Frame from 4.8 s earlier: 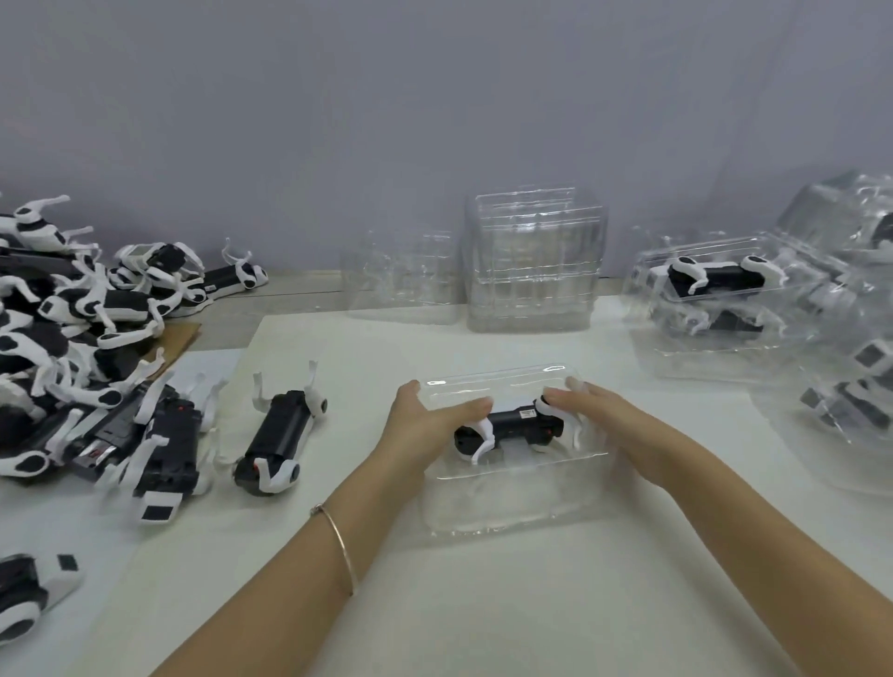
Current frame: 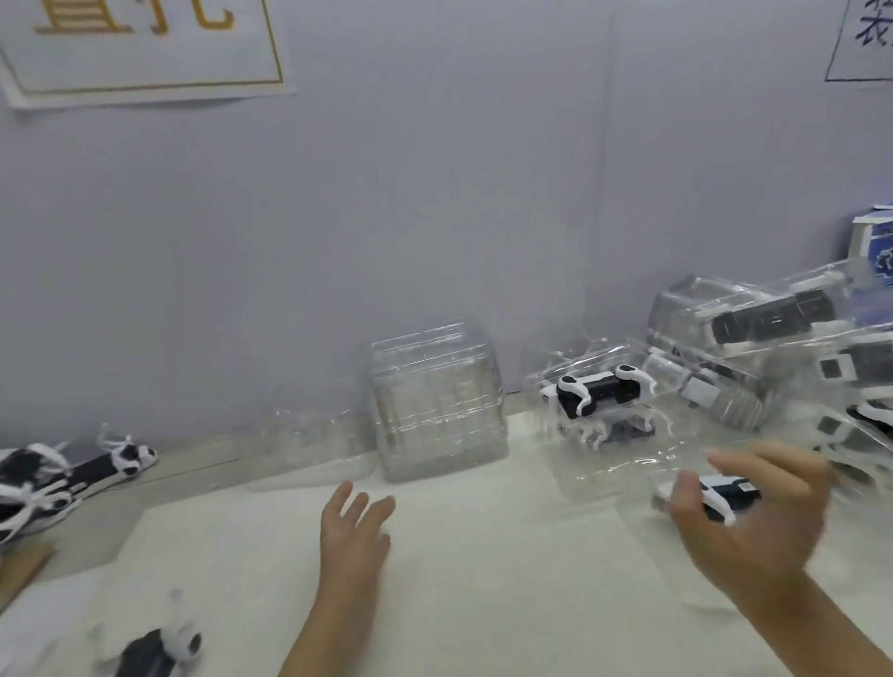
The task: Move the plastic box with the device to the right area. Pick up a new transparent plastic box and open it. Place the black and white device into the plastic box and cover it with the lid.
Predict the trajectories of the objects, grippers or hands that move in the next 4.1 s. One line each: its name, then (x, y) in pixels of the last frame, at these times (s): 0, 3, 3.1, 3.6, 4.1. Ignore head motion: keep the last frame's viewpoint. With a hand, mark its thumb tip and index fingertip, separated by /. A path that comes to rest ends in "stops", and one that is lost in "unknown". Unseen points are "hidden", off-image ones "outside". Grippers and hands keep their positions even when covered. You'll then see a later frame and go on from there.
black and white robot dog: hidden hidden hidden (405, 512) (408, 560)
clear plastic box: hidden (437, 604) (437, 604) (459, 598) (449, 610)

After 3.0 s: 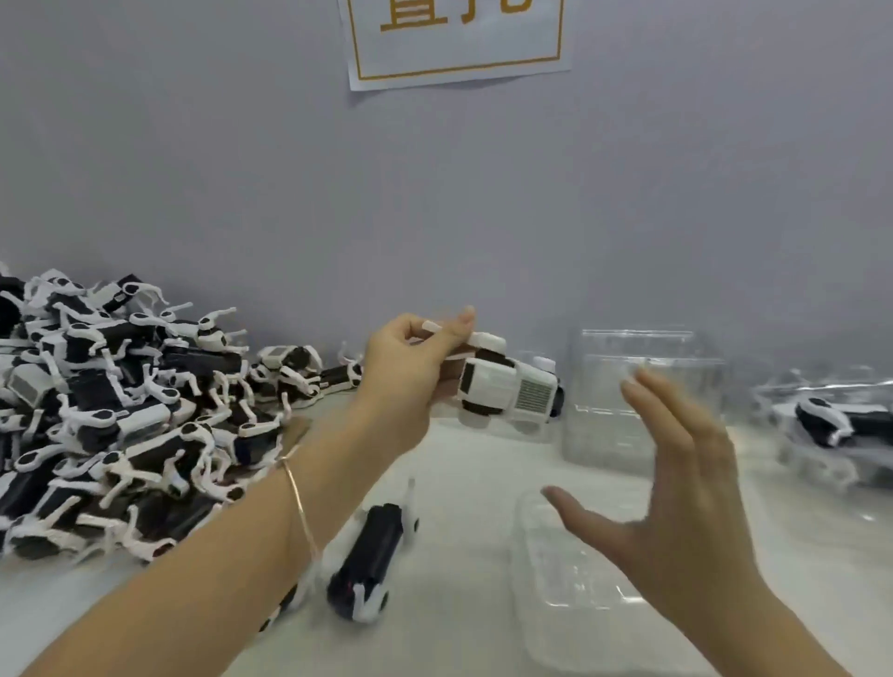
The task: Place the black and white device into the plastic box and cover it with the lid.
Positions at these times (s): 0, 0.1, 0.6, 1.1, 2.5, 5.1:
black and white robot dog: hidden hidden (619, 477) (603, 530) (585, 560) (598, 447)
clear plastic box: (593, 579) (593, 579) (626, 586) (612, 594) (594, 601) (605, 482)

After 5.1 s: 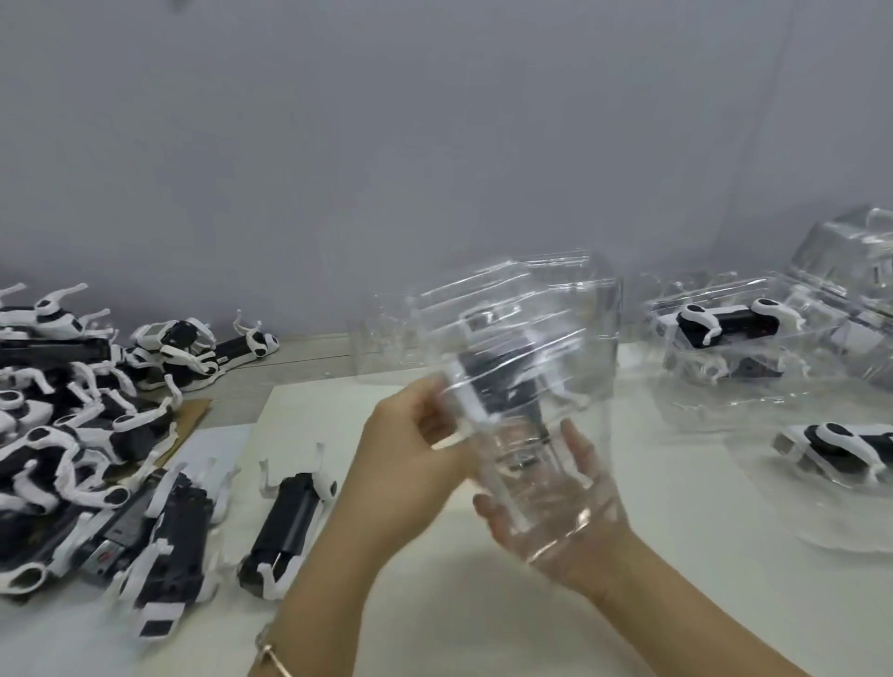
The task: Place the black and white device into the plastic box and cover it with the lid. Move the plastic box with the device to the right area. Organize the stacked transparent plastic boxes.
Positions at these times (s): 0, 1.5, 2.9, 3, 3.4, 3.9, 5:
black and white robot dog: (505, 380) (767, 415) outside outside outside outside hidden
clear plastic box: (516, 412) (769, 446) outside outside outside outside hidden
clear plastic box: hidden hidden hidden hidden hidden (534, 341) (499, 376)
left hand: (522, 432)/(508, 385) (840, 557)/(704, 364) outside/(869, 350) (824, 425)/(807, 369) (492, 390)/(485, 381) (508, 366)/(510, 367) (525, 370)/(472, 331)
right hand: (517, 429)/(463, 436) outside outside outside (789, 325)/(801, 297) (565, 393)/(544, 291) (554, 398)/(578, 312)

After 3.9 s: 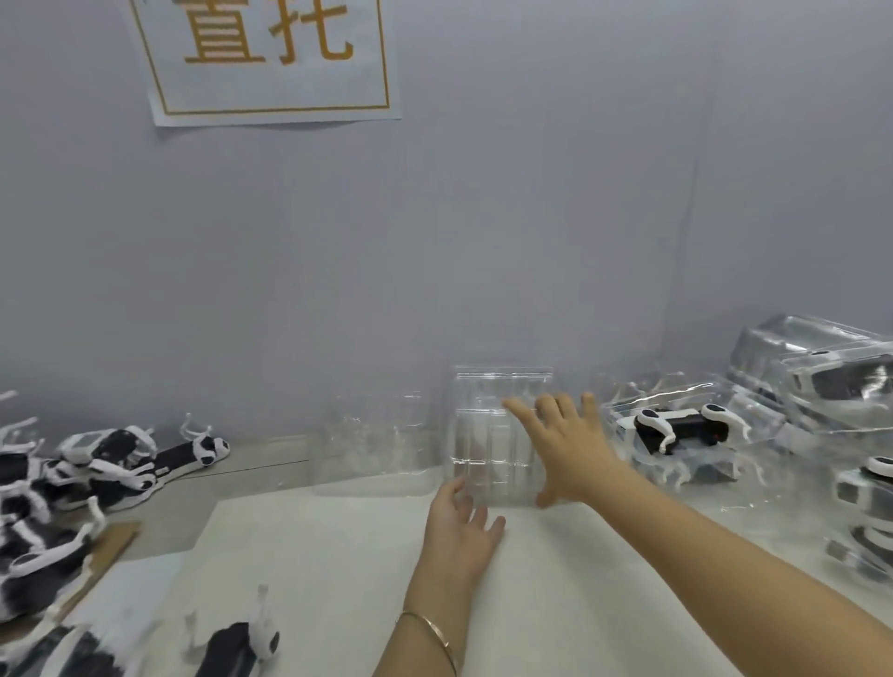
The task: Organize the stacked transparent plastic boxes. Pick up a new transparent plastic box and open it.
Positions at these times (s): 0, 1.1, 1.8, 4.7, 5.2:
clear plastic box: (500, 447) (462, 514) (446, 519) hidden hidden
left hand: (473, 476)/(476, 475) (485, 522)/(430, 472) (455, 505)/(338, 449) unknown
right hand: (533, 502)/(507, 396) (516, 559)/(536, 448) (500, 512)/(522, 470) unknown

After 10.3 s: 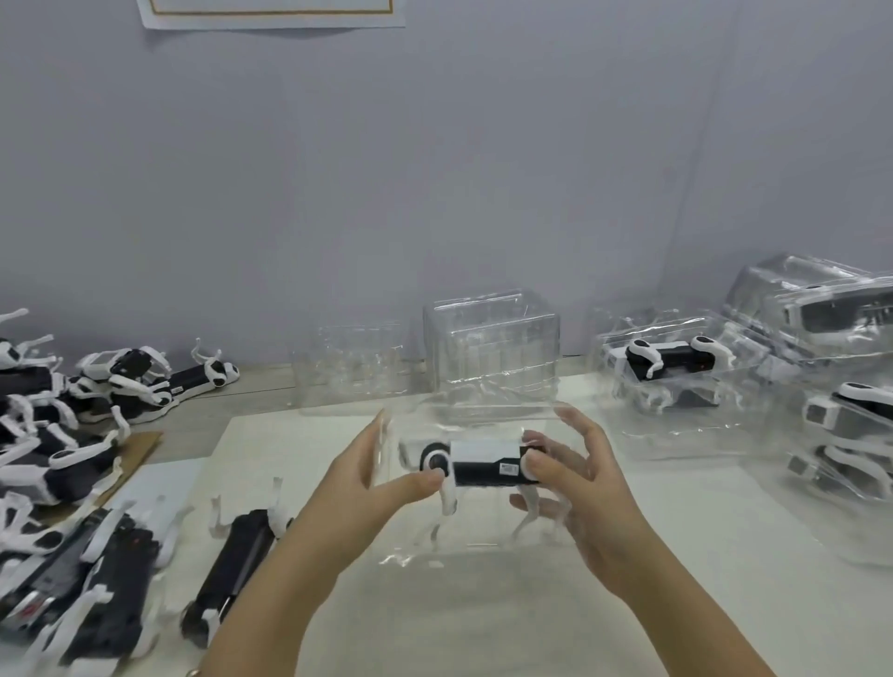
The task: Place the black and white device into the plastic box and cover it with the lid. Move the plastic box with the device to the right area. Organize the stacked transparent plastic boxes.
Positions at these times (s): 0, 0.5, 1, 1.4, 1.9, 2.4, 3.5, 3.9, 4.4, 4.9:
black and white robot dog: (481, 465) (474, 481) (483, 517) (538, 528) (729, 508) (783, 467) (769, 467) hidden hidden hidden
clear plastic box: (477, 482) (473, 499) (486, 544) (548, 559) (816, 532) (882, 480) (713, 471) (713, 471) (713, 471) hidden
empty clear plastic box: (493, 346) (493, 346) (493, 346) (493, 346) (493, 346) (493, 346) (487, 353) (489, 350) (491, 282) (490, 357)
left hand: (457, 470)/(407, 391) (445, 468)/(378, 407) (450, 485)/(398, 448) (470, 538)/(447, 465) (644, 500)/(604, 440) (700, 440)/(614, 426) (451, 381)/(433, 372) (470, 385)/(436, 363) (409, 381)/(399, 369) (429, 371)/(448, 395)
right hand: (509, 468)/(543, 405) (511, 470)/(539, 410) (525, 487)/(532, 437) (568, 444)/(596, 375) outside outside (510, 346)/(514, 303) (484, 322)/(481, 308) (519, 292)/(514, 264) (494, 340)/(478, 331)

